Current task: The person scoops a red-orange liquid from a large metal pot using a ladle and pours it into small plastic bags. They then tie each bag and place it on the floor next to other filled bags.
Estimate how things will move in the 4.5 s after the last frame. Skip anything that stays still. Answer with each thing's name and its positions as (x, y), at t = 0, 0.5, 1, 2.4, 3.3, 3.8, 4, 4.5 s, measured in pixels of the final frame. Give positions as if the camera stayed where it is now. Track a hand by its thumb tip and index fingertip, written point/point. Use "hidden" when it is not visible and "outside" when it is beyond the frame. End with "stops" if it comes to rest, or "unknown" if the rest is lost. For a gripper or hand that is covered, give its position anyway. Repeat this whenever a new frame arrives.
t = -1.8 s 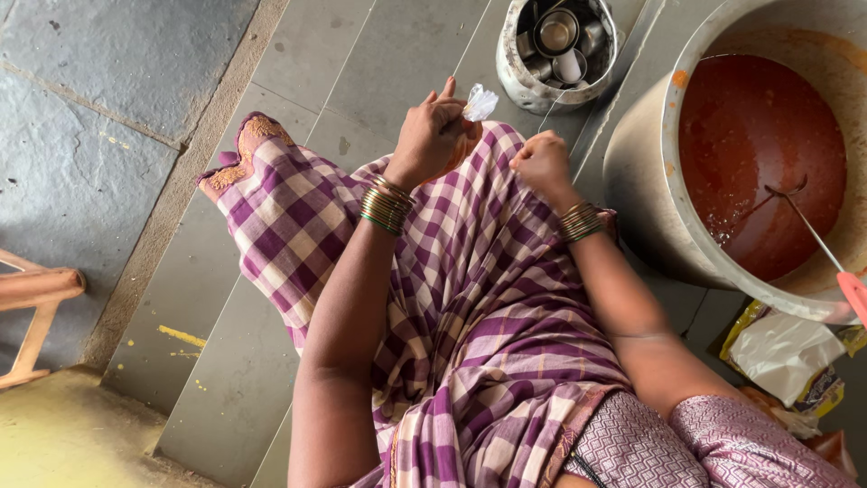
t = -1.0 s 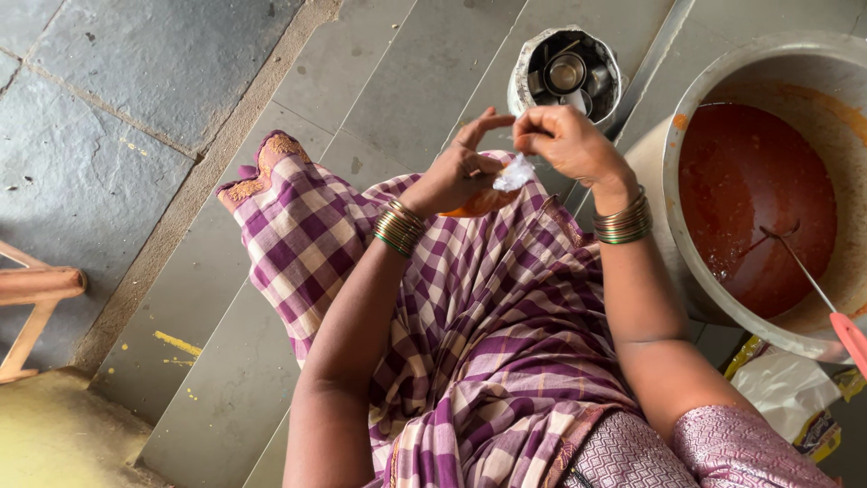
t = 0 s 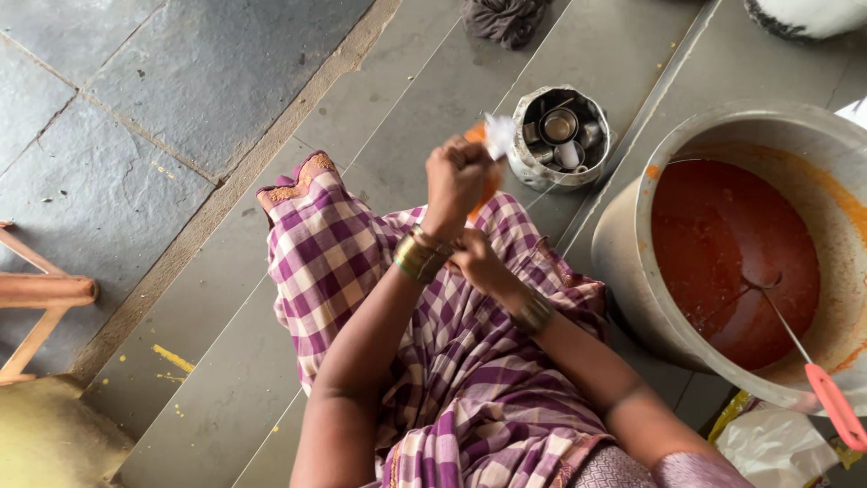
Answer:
small plastic bag of orange curry: (488, 160) (504, 158) (521, 194) (529, 227) (524, 225) (502, 251) (469, 178) (503, 191)
thin white thread: (535, 203) hidden hidden (553, 201) (549, 202) (547, 203) stops
left hand: (489, 158)/(489, 158) (483, 176)/(484, 179) (494, 183)/(501, 175) (497, 208)/(495, 211) (493, 212)/(490, 205) (492, 229)/(489, 221) (476, 205)/(478, 206) (503, 216)/(500, 214)
right hand: (446, 240)/(438, 243) (452, 254)/(454, 265) (473, 245)/(470, 250) (480, 244)/(479, 251) (502, 221)/(496, 230) (516, 214)/(508, 211) (485, 270)/(497, 284) (475, 264)/(468, 267)

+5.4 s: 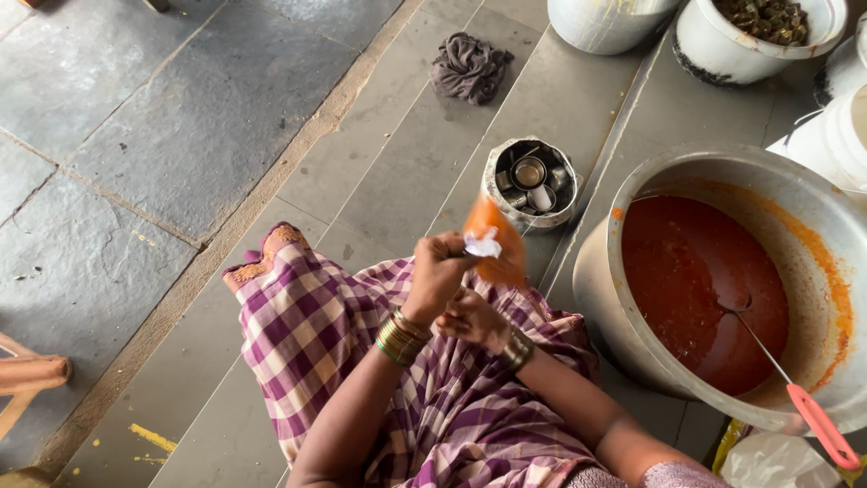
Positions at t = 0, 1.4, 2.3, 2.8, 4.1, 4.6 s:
small plastic bag of orange curry: (493, 244) (503, 269) (511, 270) (507, 292) (467, 253) (471, 320)
left hand: (473, 256)/(475, 252) (475, 261)/(453, 269) (482, 273)/(475, 272) (479, 276)/(473, 276) (452, 255)/(447, 260) (456, 303)/(467, 305)
right hand: (459, 303)/(452, 304) (447, 293)/(449, 293) (449, 304)/(455, 312) (462, 285)/(462, 289) (489, 275)/(480, 281) (507, 274)/(511, 274)

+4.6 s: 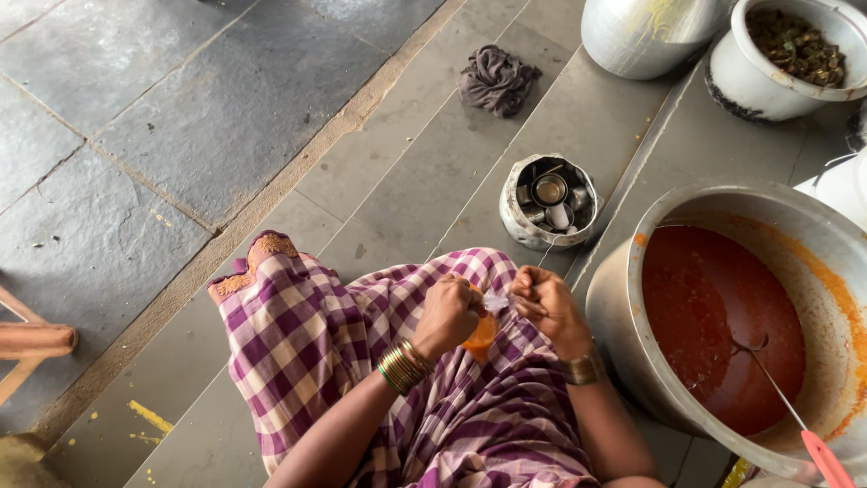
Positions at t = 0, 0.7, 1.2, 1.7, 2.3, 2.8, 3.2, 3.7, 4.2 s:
small plastic bag of orange curry: (482, 325) (481, 288) (498, 327) (457, 313) (423, 238) (442, 249) (440, 255) (448, 263) (533, 390)
thin white thread: (545, 255) hidden hidden (528, 260) (536, 320) stops
left hand: (469, 307)/(480, 310) (482, 292)/(482, 292) (504, 330)/(505, 329) (453, 308)/(457, 311) (408, 232)/(406, 236) (439, 242)/(431, 242) (439, 243)/(433, 243) (449, 255)/(442, 257) (528, 382)/(550, 371)
right hand: (521, 284)/(526, 284) (537, 278)/(545, 287) (529, 297)/(535, 291) (519, 261)/(507, 264) (480, 309)/(476, 269) (501, 320)/(509, 270) (466, 350)/(491, 333) (516, 366)/(544, 330) (537, 381)/(546, 370)

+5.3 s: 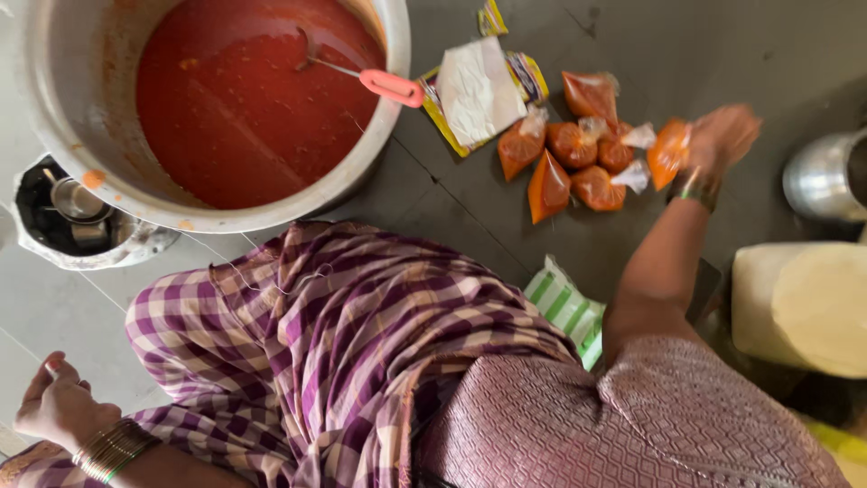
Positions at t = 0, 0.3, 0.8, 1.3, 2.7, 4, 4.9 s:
small clear plastic bag: hidden hidden (485, 75) (480, 76) (135, 280) (144, 285) (129, 274)
left hand: (61, 359)/(59, 352) (76, 358)/(74, 352) (76, 356)/(67, 350) (78, 353)/(67, 347) (132, 336)/(49, 324) (141, 324)/(139, 325) (127, 328)/(114, 327)
right hand: (695, 118)/(702, 120) (636, 93)/(646, 77) (486, 114)/(490, 110) (480, 104)/(477, 104) (118, 261)/(132, 265) (163, 268)/(154, 251) (174, 227)/(149, 218)

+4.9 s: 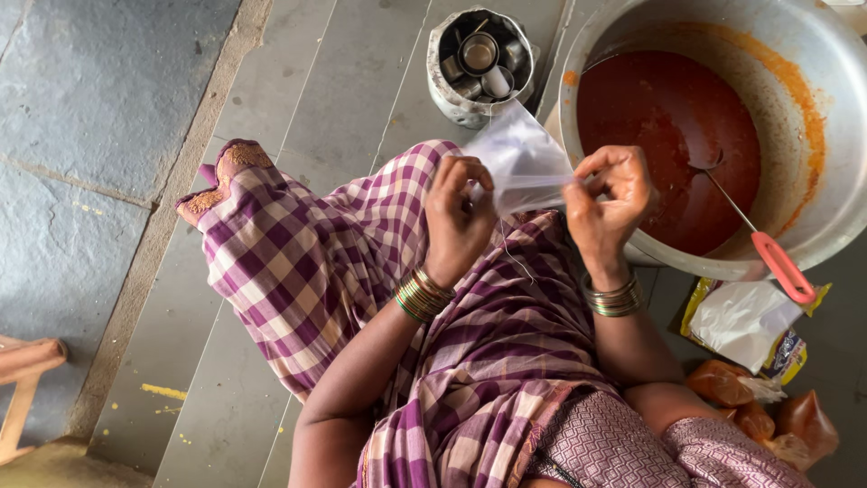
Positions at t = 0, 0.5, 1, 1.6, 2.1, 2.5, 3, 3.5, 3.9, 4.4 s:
small clear plastic bag: (519, 163) (546, 194) (541, 202) (504, 176) (498, 162) (500, 157) (500, 148) stops
steel ladle with pink handle: (740, 213) (740, 213) (732, 205) (766, 158) (700, 195) (669, 213) (678, 213) (706, 196) (711, 189) (723, 190)
left hand: (478, 185)/(488, 181) (504, 223)/(545, 199) (505, 204)/(520, 176) (475, 157)/(481, 148) (470, 141)/(477, 134) (468, 137)/(477, 132) (463, 131)/(472, 123) (471, 129)/(479, 123) stops
right hand: (578, 177)/(593, 163) (604, 228)/(628, 178) (745, 234)/(746, 227) (783, 187)/(786, 205) (714, 214)/(718, 222) (689, 225)/(677, 217) (697, 230)/(693, 219) (729, 218)/(722, 208) (742, 216)/(731, 196) (754, 214)/(747, 204)

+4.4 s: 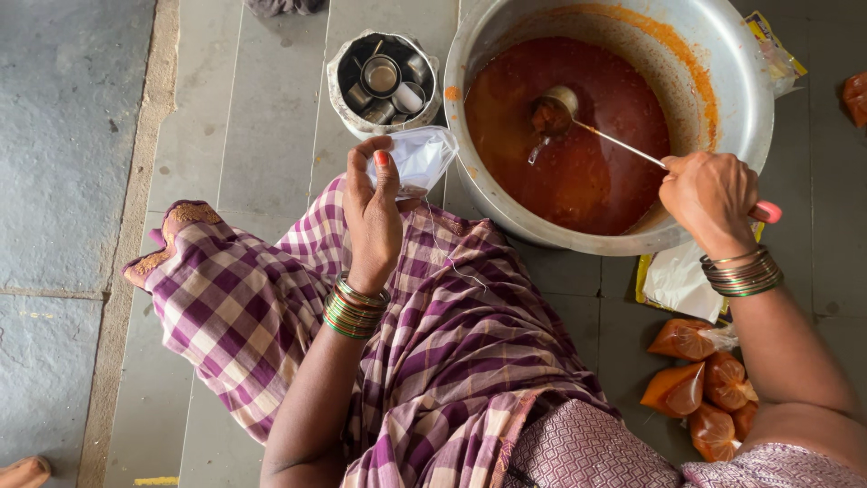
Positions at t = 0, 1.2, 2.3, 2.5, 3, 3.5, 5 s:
small clear plastic bag: (417, 160) (417, 163) (524, 100) (527, 111) (549, 130) (544, 123) (522, 114)
steel ladle with pink handle: (643, 155) (639, 160) (669, 180) (700, 166) (706, 152) (690, 176) (655, 167)
left hand: (382, 151)/(391, 141) (384, 152)/(392, 143) (519, 128)/(495, 80) (540, 132)/(519, 82) (562, 150)/(531, 102) (559, 142)/(518, 94) (530, 138)/(498, 90)
right hand: (674, 172)/(667, 164) (674, 178)/(664, 166) (726, 215)/(716, 205) (770, 224)/(759, 207) (778, 207)/(777, 190) (748, 228)/(727, 210) (679, 181)/(671, 172)

